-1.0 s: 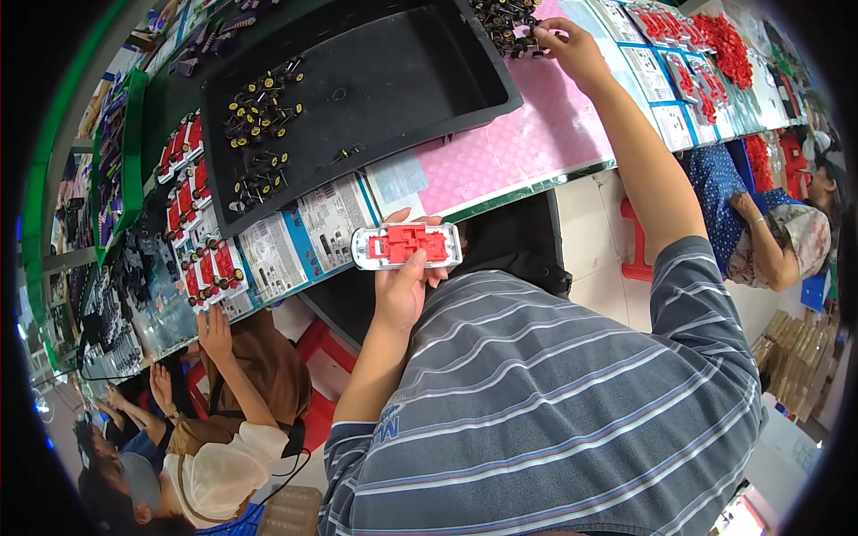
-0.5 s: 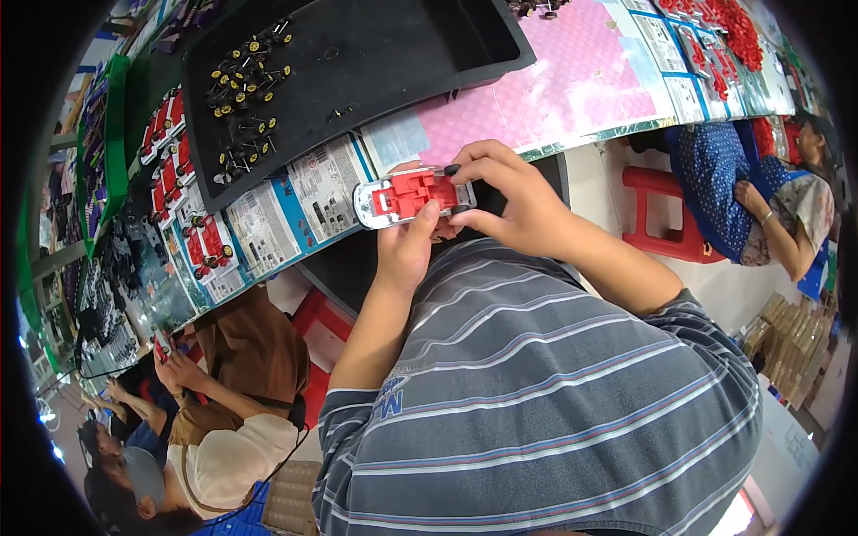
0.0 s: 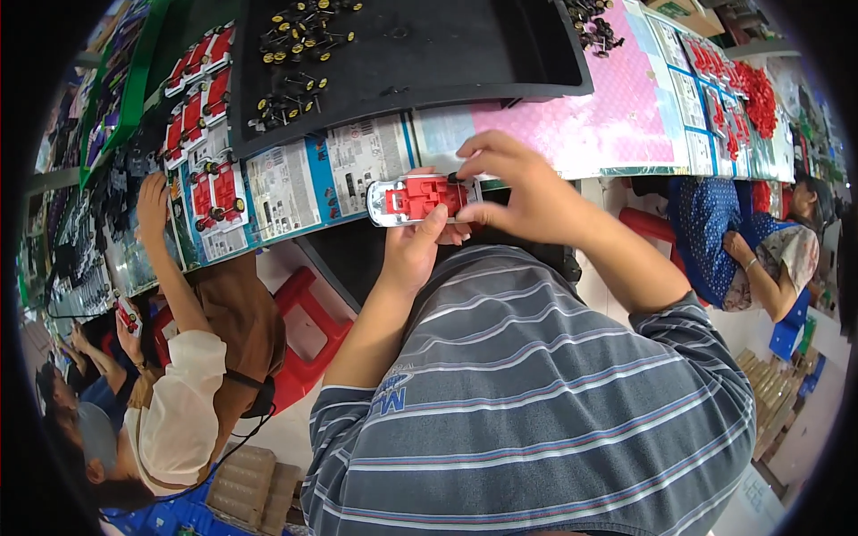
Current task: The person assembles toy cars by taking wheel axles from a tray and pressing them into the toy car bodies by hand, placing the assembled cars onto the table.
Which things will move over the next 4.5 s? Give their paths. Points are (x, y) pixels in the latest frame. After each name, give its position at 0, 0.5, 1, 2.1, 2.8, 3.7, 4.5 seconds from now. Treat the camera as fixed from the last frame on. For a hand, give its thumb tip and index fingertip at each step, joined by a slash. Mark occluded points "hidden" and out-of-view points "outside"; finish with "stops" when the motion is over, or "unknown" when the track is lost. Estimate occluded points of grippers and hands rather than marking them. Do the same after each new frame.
red and white toy car body: (425, 200) (401, 211) (398, 203) hidden (407, 200) (394, 225) (188, 246)
axle with black wheels: (457, 198) (433, 204) (430, 197) hidden hidden (429, 231) (202, 260)
axle with black wheels: hidden hidden hidden hidden (416, 163) (366, 218) (171, 235)
bunch of black and yellow wheel axles: (302, 33) (281, 46) (314, 54) (386, 55) stops
left hand: (439, 206)/(432, 170) (414, 218)/(409, 184) (411, 208)/(405, 178) unknown
right hand: (470, 216)/(468, 177) (306, 43)/(288, 19) (325, 70)/(299, 57) (439, 48)/(429, 31) (436, 196)/(415, 184) (467, 160)/(462, 142) (472, 157)/(470, 144)

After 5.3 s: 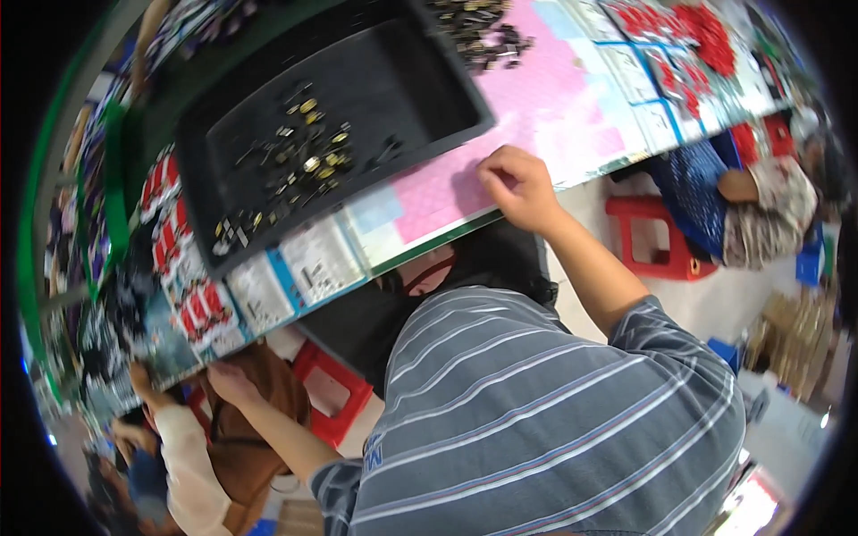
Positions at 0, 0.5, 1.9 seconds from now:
red and white toy car body: hidden (666, 78) (384, 270)
left hand: (214, 374)/(218, 376) (298, 324)/(297, 320) (395, 275)/(393, 241)
right hand: (482, 177)/(480, 173) (658, 91)/(669, 88) (500, 153)/(513, 107)

